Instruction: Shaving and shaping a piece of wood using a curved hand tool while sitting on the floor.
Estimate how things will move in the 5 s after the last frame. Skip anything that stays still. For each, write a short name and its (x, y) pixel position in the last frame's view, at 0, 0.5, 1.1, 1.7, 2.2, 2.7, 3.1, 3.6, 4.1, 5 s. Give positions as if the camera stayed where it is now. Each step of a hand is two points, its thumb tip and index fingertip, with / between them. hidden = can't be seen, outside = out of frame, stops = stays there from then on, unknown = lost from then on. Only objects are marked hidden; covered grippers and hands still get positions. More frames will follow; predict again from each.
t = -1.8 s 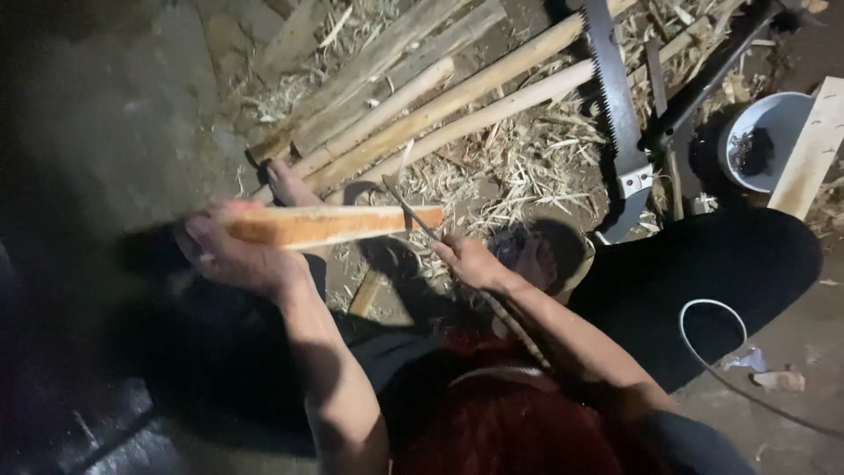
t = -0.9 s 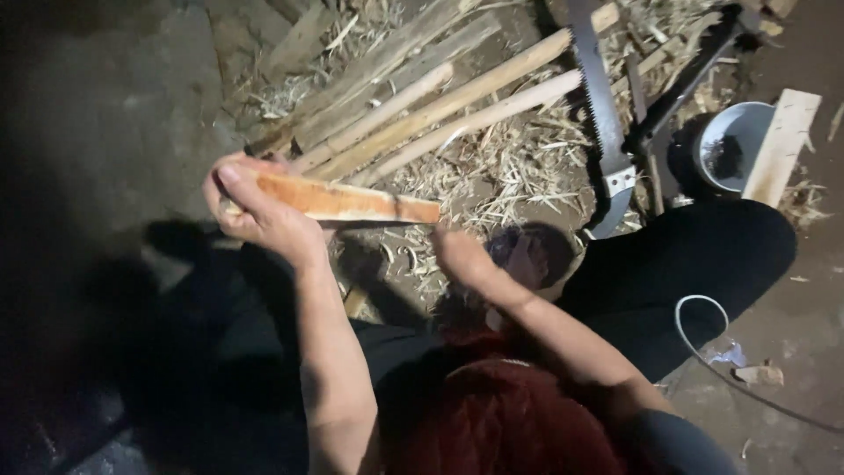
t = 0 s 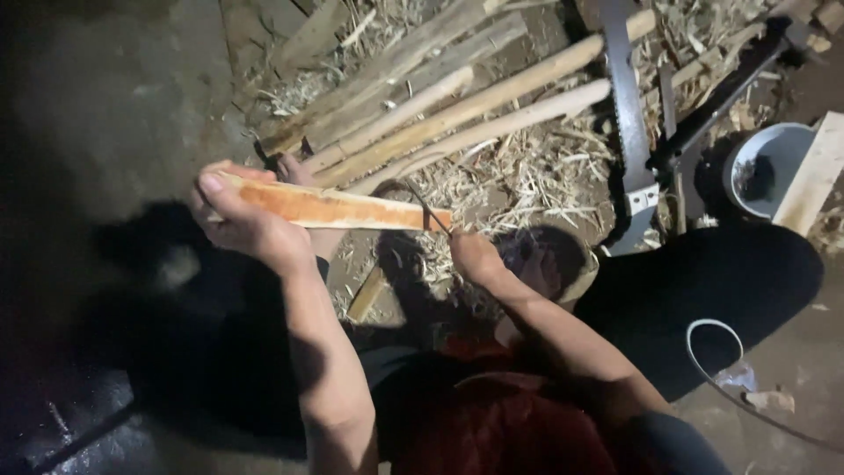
flat wooden slat with orange face: (336, 208) (332, 213) (343, 244) (199, 366) (344, 302) (556, 222) (535, 270) (499, 269) (412, 270) (403, 300)
curved sickle knife with wooden handle: (462, 245) (463, 241) (472, 244) (525, 254) (557, 391) (557, 391) (557, 391) (557, 391) (508, 296) (481, 405)
left hand: (201, 171)/(229, 164) (206, 177)/(253, 174) (243, 231)/(286, 228) outside/(11, 404) (117, 390)/(128, 349) (456, 246)/(454, 252) (545, 316)/(552, 238) (498, 330)/(533, 252) (420, 259)/(364, 207) (349, 294)/(337, 277)
right hand: (456, 245)/(459, 246) (455, 237)/(458, 240) (462, 237)/(462, 230) (518, 232)/(519, 221) (614, 209)/(564, 219) (617, 199)/(584, 189) (499, 287)/(501, 286) (467, 296)/(479, 289) (472, 247)/(484, 248) (465, 313)/(450, 331)

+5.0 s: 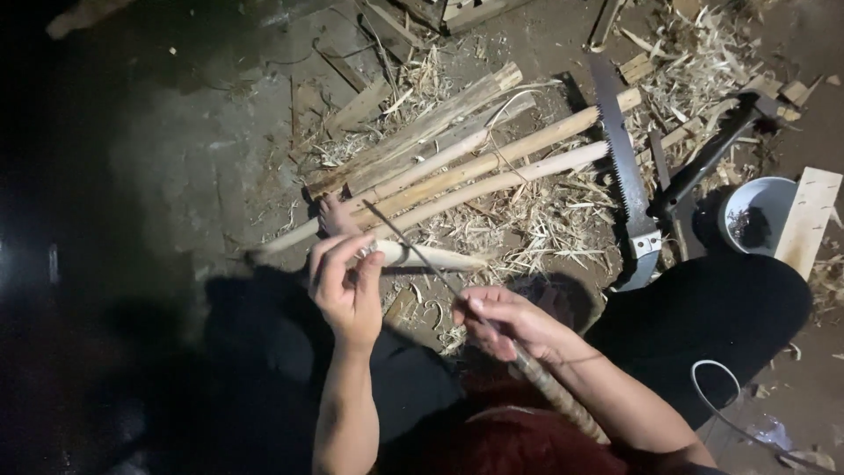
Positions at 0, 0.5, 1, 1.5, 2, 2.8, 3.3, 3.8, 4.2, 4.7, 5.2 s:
flat wooden slat with orange face: (422, 257) (415, 242) (412, 249) (412, 244) (401, 236) (400, 243) (396, 238) (398, 238) (395, 243) (380, 243) (379, 249)
curved sickle knife with wooden handle: (481, 321) (467, 295) (484, 287) (479, 281) (474, 276) (476, 270) (458, 280) (468, 274) (469, 282) (456, 281) (459, 283)
left hand: (382, 250)/(374, 237) (360, 259)/(343, 252) (353, 258)/(337, 257) (349, 256)/(333, 253) (346, 246)/(329, 248) (324, 250)/(318, 249) (318, 250)/(315, 252) (315, 257)/(314, 247) (310, 262)/(303, 251) (288, 259)/(278, 257) (287, 259)/(274, 258)
right hand: (472, 298)/(459, 317) (459, 324)/(451, 333) (459, 292)/(466, 313) (453, 298)/(461, 312) (453, 286)/(457, 300) (457, 279)/(458, 294) (438, 305)/(442, 319) (450, 284)/(453, 298) (451, 289)/(452, 304) (437, 297)/(444, 310) (444, 293)/(447, 305)

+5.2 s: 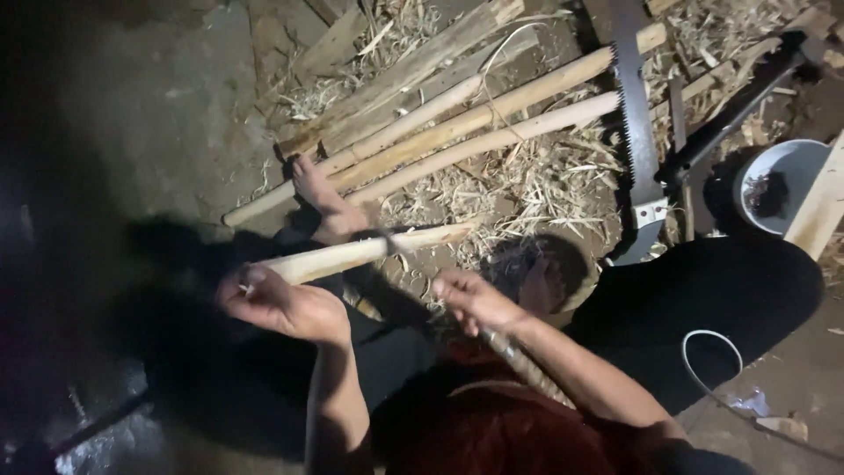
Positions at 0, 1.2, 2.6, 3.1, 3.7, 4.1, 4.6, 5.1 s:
curved sickle knife with wooden handle: (451, 301) (428, 326) (422, 336) (434, 325) (428, 331) (427, 332) (436, 316) (428, 321)
left hand: (255, 266)/(238, 268) (222, 297)/(248, 281) (243, 276)/(264, 281) (252, 280)/(272, 289) (247, 287)/(268, 289) (244, 282)/(264, 283) (239, 276)/(256, 276) (234, 273)/(248, 282)
right hand: (438, 285)/(441, 297) (424, 317)/(429, 319) (425, 364)/(423, 347) (425, 328)/(428, 320) (424, 354)/(430, 342) (422, 356)/(426, 342) (428, 319)/(436, 311) (418, 329)/(431, 310)

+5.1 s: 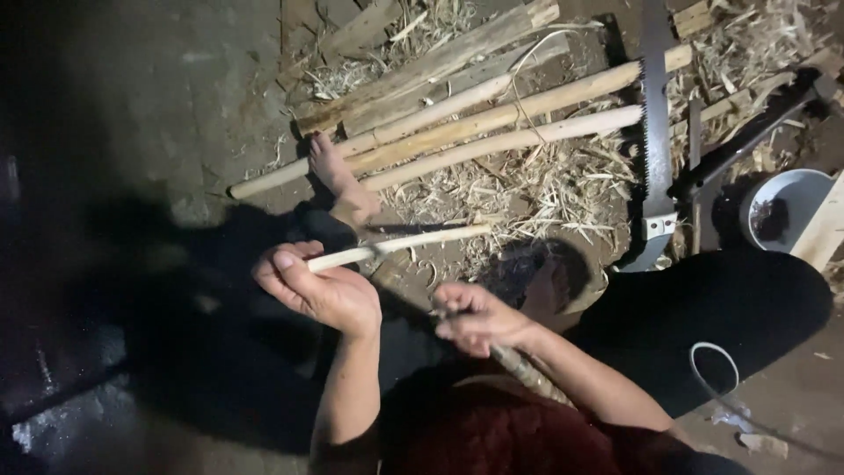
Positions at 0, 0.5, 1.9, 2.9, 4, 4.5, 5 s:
curved sickle knife with wooden handle: (448, 321) (469, 305) (444, 349) (449, 325) (450, 314) (461, 313) (474, 309)
left hand: (280, 251)/(291, 261) (285, 260)/(306, 268) (272, 262)/(272, 245) (301, 271)/(295, 253) (280, 279)/(298, 267) (280, 278)/(303, 263) (273, 273)/(299, 257)
right hand: (438, 328)/(452, 311) (456, 311)/(459, 302) (432, 373)/(433, 355) (446, 344)/(450, 333) (447, 335)/(457, 327) (452, 323)/(461, 314) (458, 311)/(466, 308)

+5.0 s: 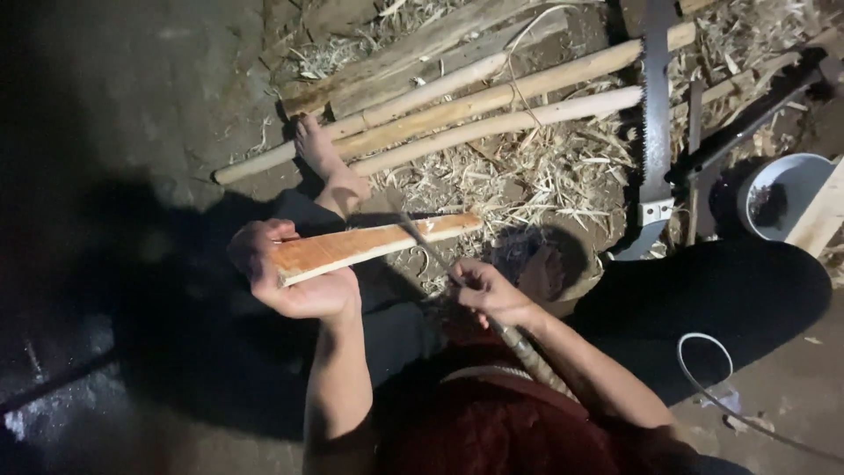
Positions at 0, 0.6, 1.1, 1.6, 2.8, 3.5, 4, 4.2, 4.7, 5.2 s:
flat wooden slat with orange face: (372, 243) (371, 232) (367, 241) (388, 235) (388, 185) (391, 190) (388, 189) (390, 180) (372, 184) (369, 196)
curved sickle knife with wooden handle: (468, 290) (474, 280) (472, 288) (453, 294) (460, 281) (489, 262) (489, 259) (479, 264) (483, 254) (450, 271)
left hand: (247, 261)/(276, 243) (236, 251)/(272, 237) (235, 264)/(260, 261) (261, 275)/(280, 271) (246, 179)/(276, 190) (259, 180)/(283, 194) (244, 181)/(269, 193) (244, 170)/(272, 182) (217, 171)/(245, 182) (229, 199)/(256, 202)
right hand: (452, 292)/(460, 290) (456, 280)/(463, 277) (457, 286)/(460, 282) (444, 296)/(445, 290) (443, 282)/(450, 276) (469, 252)/(474, 250) (474, 254)/(475, 247) (464, 257)/(466, 247) (465, 252)/(467, 244) (433, 276)/(436, 264)

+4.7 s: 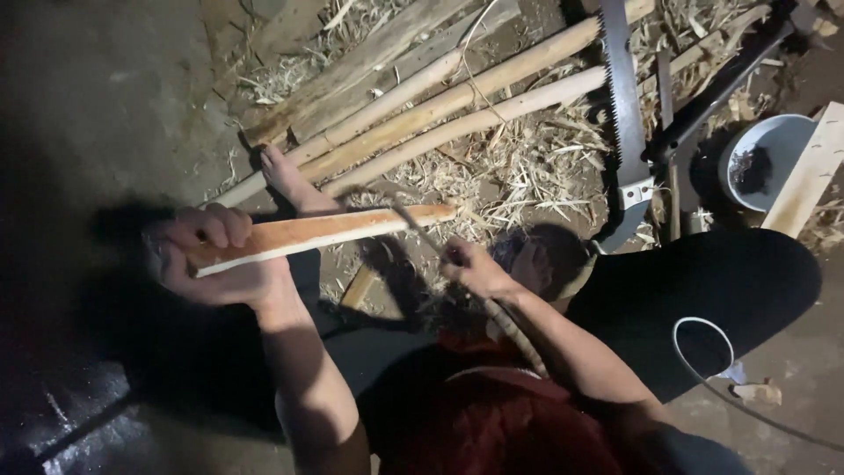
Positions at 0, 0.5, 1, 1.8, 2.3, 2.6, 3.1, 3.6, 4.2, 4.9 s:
flat wooden slat with orange face: (323, 231) (319, 246) (317, 261) (308, 263) (322, 259) (319, 259) (320, 265) (322, 258) (320, 257) (315, 253)
curved sickle knife with wooden handle: (459, 269) (422, 296) (414, 307) (413, 315) (426, 292) (435, 286) (434, 293) (425, 297) (425, 293) (431, 292)
left hand: (163, 249)/(195, 253) (176, 276)/(206, 272) (183, 293)/(210, 285) (183, 303)/(221, 291) (176, 297)/(209, 293) (166, 302)/(204, 296) (176, 303)/(213, 297) (170, 296)/(209, 294) (173, 296)/(205, 289) (161, 291)/(194, 281)
right hand: (441, 270)/(443, 261) (406, 303)/(408, 290) (403, 314)/(401, 307) (404, 320)/(398, 308) (410, 288)/(413, 282) (417, 288)/(418, 281) (422, 287)/(420, 277) (414, 299)/(414, 288) (416, 302)/(417, 293) (423, 295)/(418, 283)

